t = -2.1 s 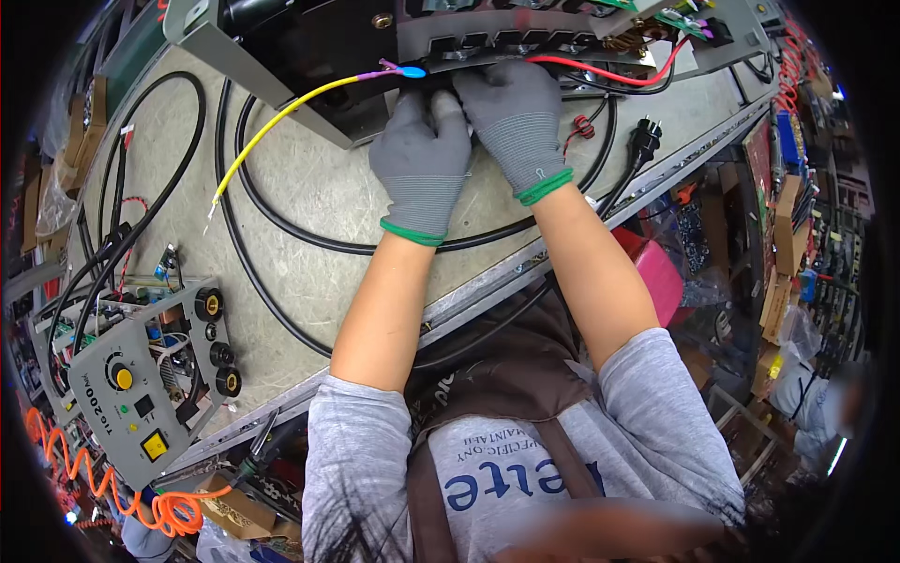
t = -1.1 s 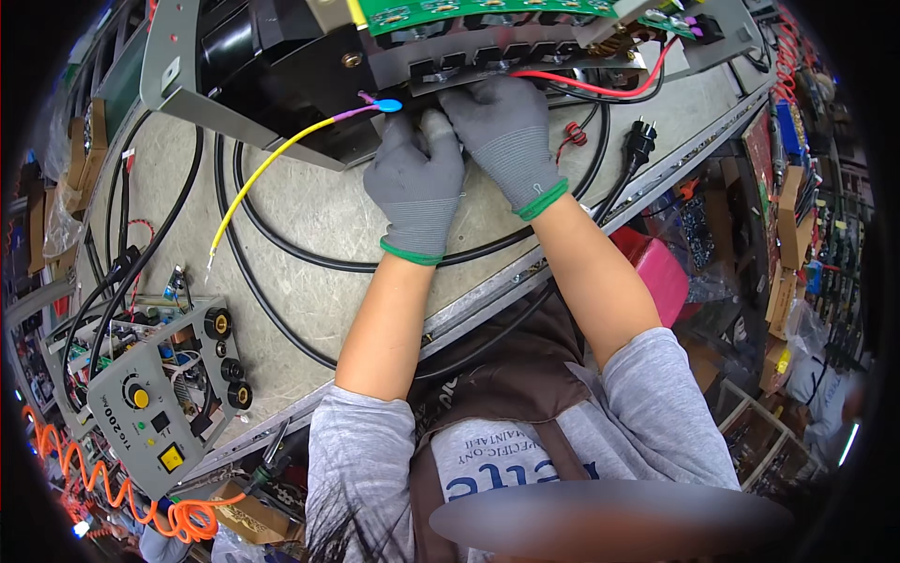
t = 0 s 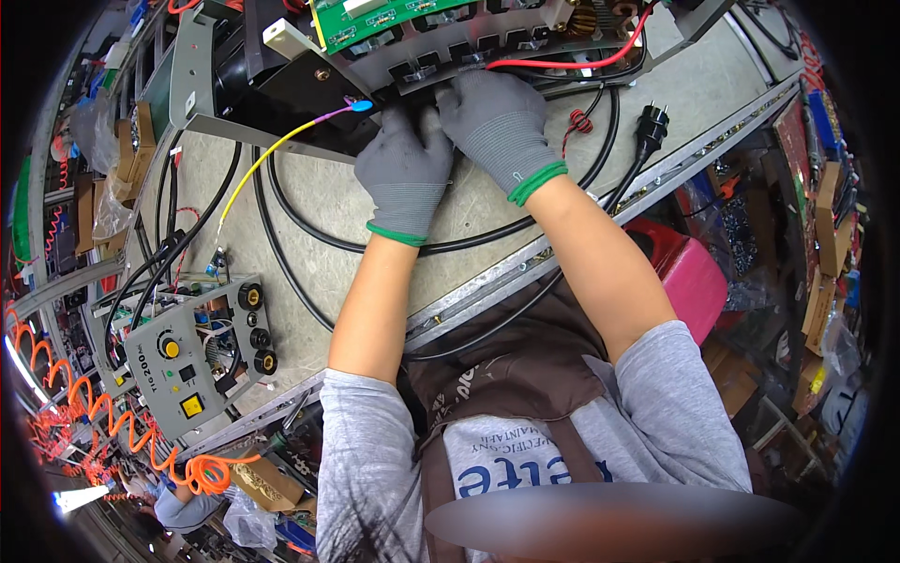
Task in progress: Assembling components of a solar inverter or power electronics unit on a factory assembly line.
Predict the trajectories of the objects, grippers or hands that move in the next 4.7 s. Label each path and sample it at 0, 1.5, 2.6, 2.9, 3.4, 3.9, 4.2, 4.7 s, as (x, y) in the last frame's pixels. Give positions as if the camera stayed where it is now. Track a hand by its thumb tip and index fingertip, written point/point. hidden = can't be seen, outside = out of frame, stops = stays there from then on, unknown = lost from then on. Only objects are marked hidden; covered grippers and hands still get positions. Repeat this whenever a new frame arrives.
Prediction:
left hand: (431, 112)/(410, 112) (423, 99)/(420, 113) (432, 102)/(423, 109) (422, 97)/(421, 108) stops
right hand: (440, 94)/(460, 98) (454, 91)/(471, 97) (462, 90)/(477, 92) (456, 89)/(473, 94) (453, 89)/(478, 95) (454, 89)/(459, 91) (449, 99)/(468, 97) (447, 109)/(476, 105)

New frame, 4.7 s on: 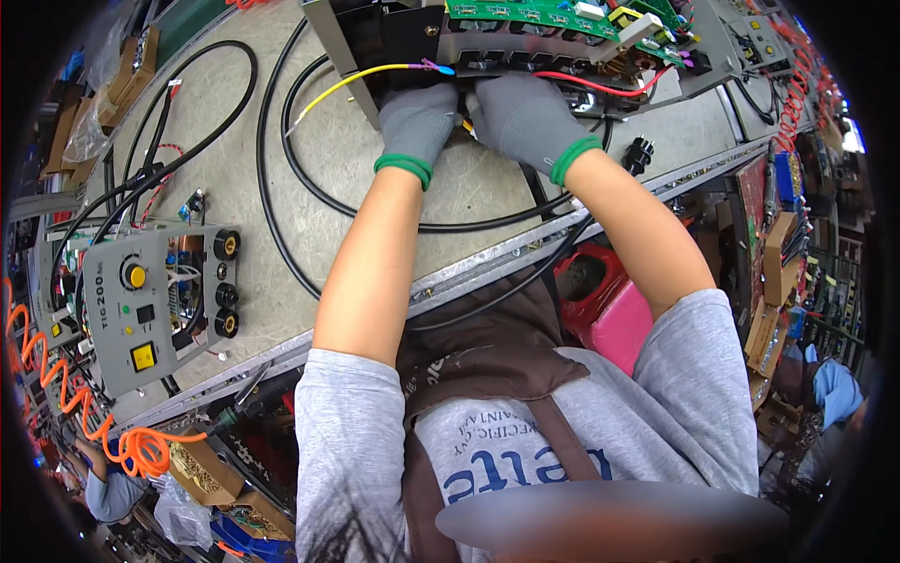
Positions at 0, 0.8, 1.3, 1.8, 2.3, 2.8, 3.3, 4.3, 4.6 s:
yellow and red wire harness with white connector: (465, 125) (454, 111) (465, 114) (458, 111) (454, 102) (478, 109) (459, 116) (465, 93) (463, 91)
left hand: (446, 86)/(440, 99) (434, 124)/(429, 114) (455, 113)/(474, 114) (463, 112)/(468, 112) (461, 111)/(470, 121) (459, 110)/(468, 107) (468, 139)/(463, 134) (448, 114)/(448, 97) (451, 107)/(441, 96)
right hand: (471, 104)/(493, 107) (477, 138)/(488, 108) (489, 125)/(488, 131) (482, 139)/(483, 107) (494, 130)/(482, 101) (507, 96)/(490, 122) (498, 109)/(492, 93) (479, 100)/(482, 99) (479, 95)/(481, 94)

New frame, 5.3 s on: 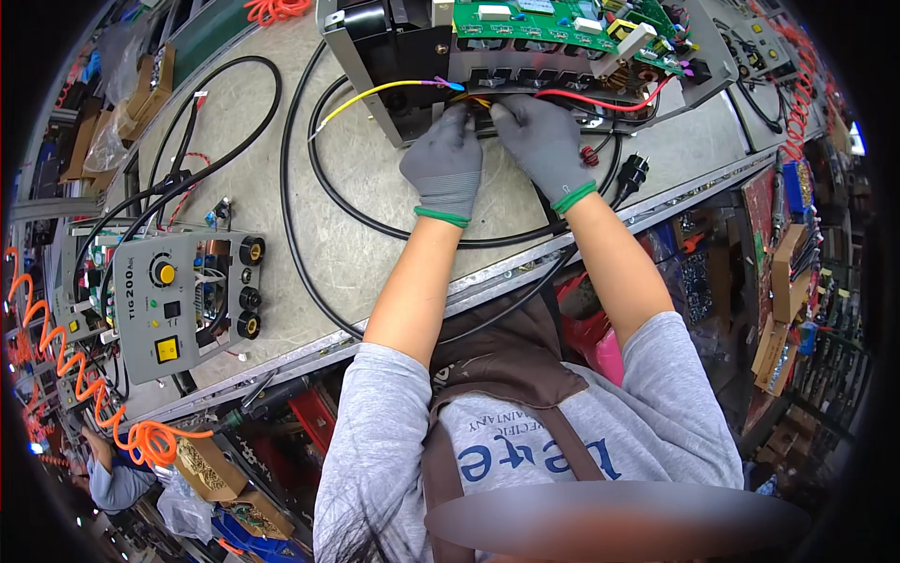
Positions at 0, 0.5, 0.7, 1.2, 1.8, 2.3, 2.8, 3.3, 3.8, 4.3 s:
yellow and red wire harness with white connector: (478, 101) (491, 93) (495, 95) (498, 94) (499, 94) (487, 102) hidden hidden hidden hidden
left hand: (467, 119)/(461, 104) (476, 122)/(462, 105) (485, 123)/(472, 106) (483, 108)/(475, 100) (494, 123)/(482, 104) (480, 130)/(472, 121) (473, 210)/(462, 158) (403, 223)/(378, 188) (361, 230)/(325, 206) (358, 232)/(329, 211)
right hand: (495, 111)/(497, 109) (504, 101)/(512, 101) (508, 103)/(516, 102) (511, 100)/(520, 96) (513, 119)/(516, 104) (512, 133)/(512, 128) (629, 195)/(621, 159) outside outside outside

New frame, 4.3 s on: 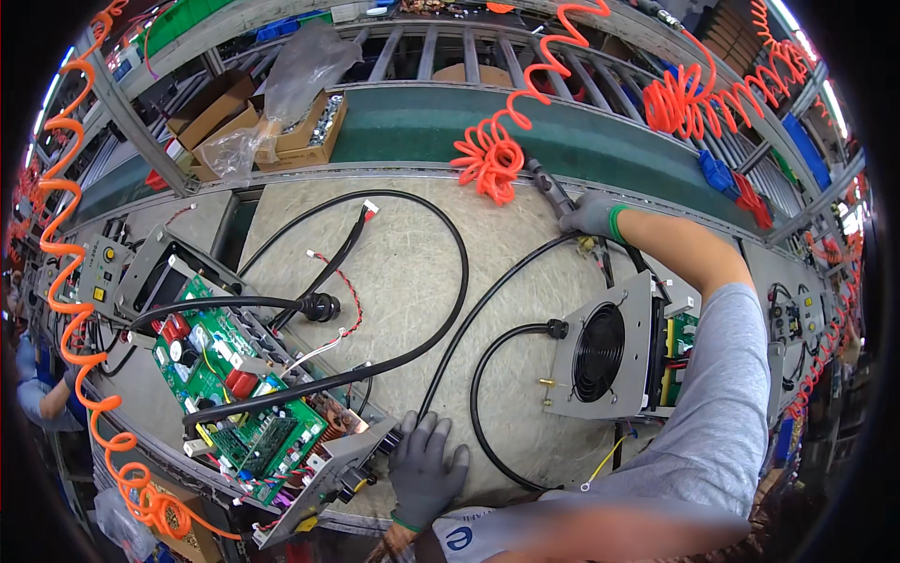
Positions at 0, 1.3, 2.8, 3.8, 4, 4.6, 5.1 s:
pneumatic screwdriver with yellow tape: (565, 208) (692, 562) outside outside outside outside outside
left hand: (462, 450)/(446, 423) (632, 557)/(652, 525) (160, 558)/(157, 554) (188, 559)/(178, 554) (170, 551)/(169, 549) (197, 513)/(177, 502) (173, 495)/(167, 484)
right hand: (560, 224)/(579, 218) (656, 559)/(673, 532) (594, 556)/(596, 530) outside/(570, 545) outside/(565, 544) outside outside

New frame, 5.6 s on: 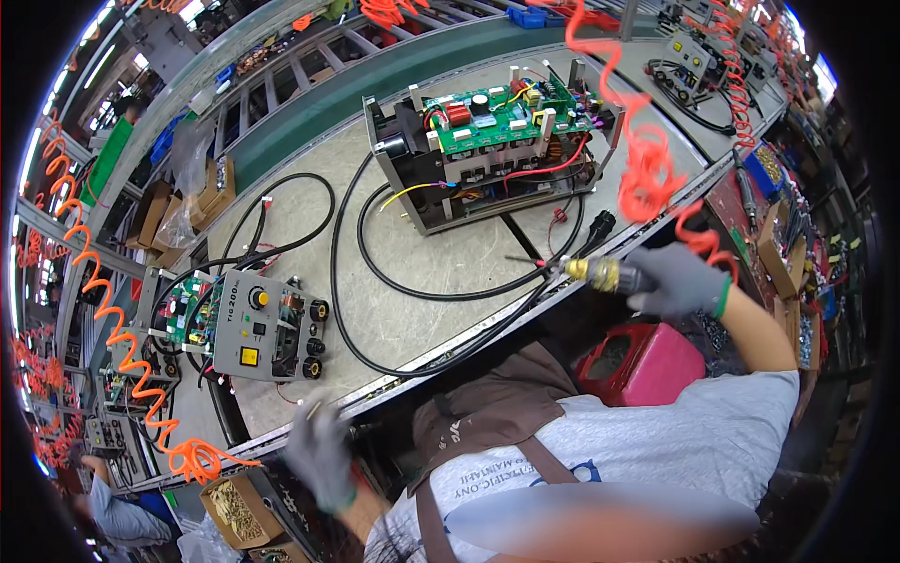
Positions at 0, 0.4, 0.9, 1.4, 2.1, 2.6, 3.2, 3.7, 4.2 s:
pneumatic screwdriver with yellow tape: (619, 277) (576, 299) (541, 302) (542, 305) (558, 309) (554, 315) (528, 314) (511, 307) (480, 311)
yellow ground wire with blue capacitor: (409, 189) (409, 189) (409, 189) (409, 189) (409, 187) (419, 206) (430, 208) (434, 207) (437, 205)
left hand: (328, 411)/(321, 396) (462, 267)/(458, 260) (432, 238)/(446, 243) (431, 244)/(444, 246) (371, 187)/(410, 202) (434, 231)/(434, 232) (447, 229)/(444, 226) (442, 224)/(437, 219) (446, 222)/(442, 217)
right hand: (638, 305)/(634, 270) (583, 327)/(576, 301) (548, 331)/(544, 314) (549, 334)/(548, 318) (568, 342)/(562, 313) (556, 343)/(553, 328) (524, 324)/(522, 331) (505, 315)/(502, 325) (476, 311)/(467, 328)

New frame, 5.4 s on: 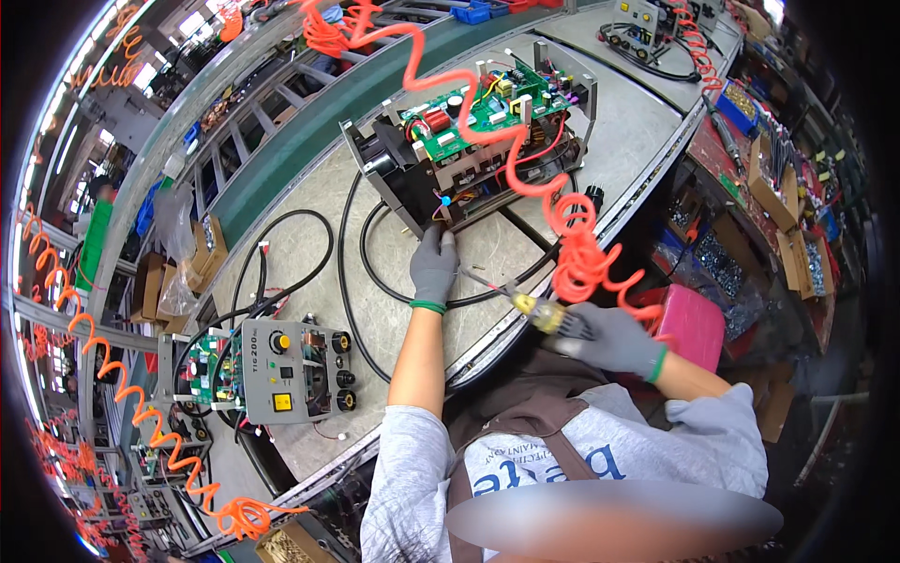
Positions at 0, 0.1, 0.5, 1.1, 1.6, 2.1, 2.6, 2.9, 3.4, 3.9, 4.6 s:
open inverter chassis with green circuit board: (472, 141) (472, 141) (472, 141) (472, 141) (473, 146) (471, 143) (445, 154) (405, 193) (357, 234) (357, 234) (347, 239)
pneumatic screwdriver with yellow tape: (560, 321) (602, 314) (718, 203) (600, 137) (579, 121) stops
left hand: (448, 233)/(439, 224) (448, 235)/(439, 225) (466, 253)/(431, 235) (476, 282)/(471, 275) (414, 256)/(384, 254) (407, 222)/(388, 232) (335, 171)/(321, 175) (291, 191)/(289, 182) (421, 356)/(414, 341) (498, 316)/(483, 313) (429, 316)/(421, 318)
right hand: (562, 346)/(567, 321) (610, 345)/(611, 306) (732, 191)/(727, 171) (603, 122)/(590, 117) (578, 177)/(568, 156) (553, 78)/(546, 84) (544, 143)/(534, 134) (497, 248)/(485, 242) (458, 305)/(440, 291) (496, 274)/(486, 272) (442, 267)/(423, 266)

